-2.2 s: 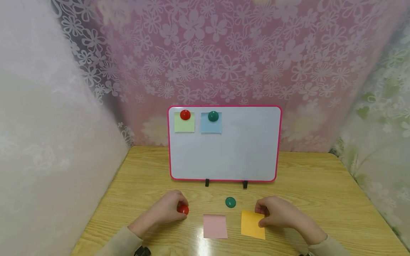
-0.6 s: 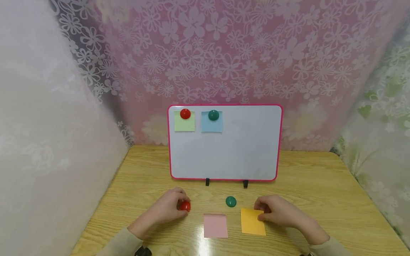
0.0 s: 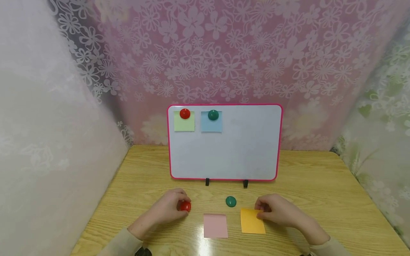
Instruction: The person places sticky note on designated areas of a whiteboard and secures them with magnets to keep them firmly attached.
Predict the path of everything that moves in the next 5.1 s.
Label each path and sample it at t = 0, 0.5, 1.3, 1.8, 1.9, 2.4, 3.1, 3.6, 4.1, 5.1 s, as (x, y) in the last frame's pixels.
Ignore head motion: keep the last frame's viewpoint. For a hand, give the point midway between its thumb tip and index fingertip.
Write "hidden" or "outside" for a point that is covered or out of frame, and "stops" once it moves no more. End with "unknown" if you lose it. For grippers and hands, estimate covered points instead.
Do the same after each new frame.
red round magnet: (185, 206) (186, 206) (186, 206) (187, 205) (187, 205) (187, 202) (187, 198) (191, 193) (195, 189) (203, 181)
orange sticky note: (252, 221) (252, 220) (251, 219) (252, 216) (251, 216) (250, 208) (251, 205) (253, 198) (254, 191) (251, 176)
left hand: (194, 208) (194, 207) (195, 207) (195, 206) (195, 205) (194, 203) (195, 199) (199, 194) (203, 190) (211, 183)
right hand: (260, 214) (260, 212) (260, 211) (260, 208) (260, 207) (261, 203) (262, 198) (264, 193) (265, 186) (263, 171)

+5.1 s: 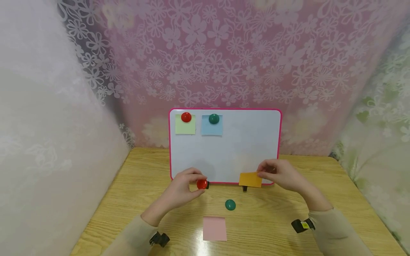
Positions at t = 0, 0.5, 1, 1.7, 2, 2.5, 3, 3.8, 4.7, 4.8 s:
red round magnet: (202, 184) (207, 178) (213, 173) (218, 162) (221, 154) (225, 146) (226, 136) (228, 130) (234, 123) (237, 123)
orange sticky note: (250, 180) (249, 173) (247, 164) (245, 157) (243, 151) (242, 144) (241, 135) (238, 129) stops
left hand: (211, 186) (215, 181) (221, 176) (227, 165) (230, 156) (234, 147) (234, 137) (236, 130) (242, 123) (244, 122)
right hand: (262, 175) (260, 167) (259, 158) (256, 150) (255, 145) (253, 136) (251, 128) (249, 121) stops

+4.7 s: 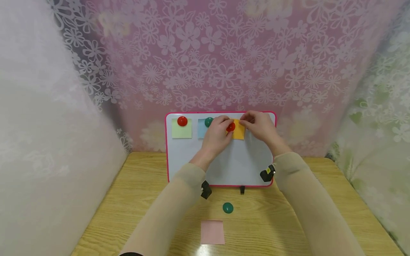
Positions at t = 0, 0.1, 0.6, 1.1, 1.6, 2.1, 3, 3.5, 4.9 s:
left hand: (237, 126) (239, 125) (242, 120) (240, 121) (240, 120) (240, 122) (240, 126) (239, 132) (228, 154)
right hand: (245, 122) (245, 122) (246, 121) (245, 121) (245, 121) (246, 121) (250, 122) (251, 128) (246, 151)

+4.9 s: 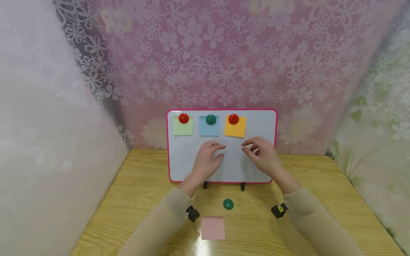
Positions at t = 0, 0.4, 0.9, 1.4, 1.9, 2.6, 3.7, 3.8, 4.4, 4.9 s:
left hand: (229, 151) (227, 162) (225, 183) (220, 200) (214, 211) (211, 215) stops
right hand: (246, 148) (245, 165) (241, 187) (235, 198) (233, 202) (232, 205) stops

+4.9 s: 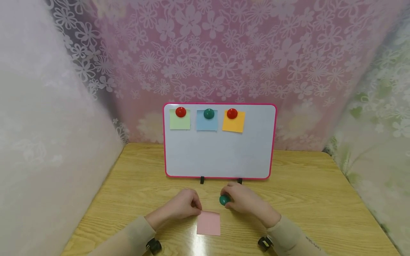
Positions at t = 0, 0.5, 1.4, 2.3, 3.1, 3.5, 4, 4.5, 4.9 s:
pink sticky note: (208, 223) (207, 222) (206, 218) (206, 210) (206, 206) (205, 203) (204, 194) (206, 178) (210, 170)
green round magnet: (224, 200) (225, 200) (224, 200) (225, 200) (225, 201) (225, 200) (225, 199) (226, 185) (226, 181)
left hand: (205, 211) (206, 209) (204, 206) (203, 198) (203, 196) (202, 193) (201, 183) (203, 170) (206, 161)
right hand: (229, 201) (228, 201) (228, 201) (228, 201) (228, 201) (228, 201) (228, 198) (229, 187) (229, 181)

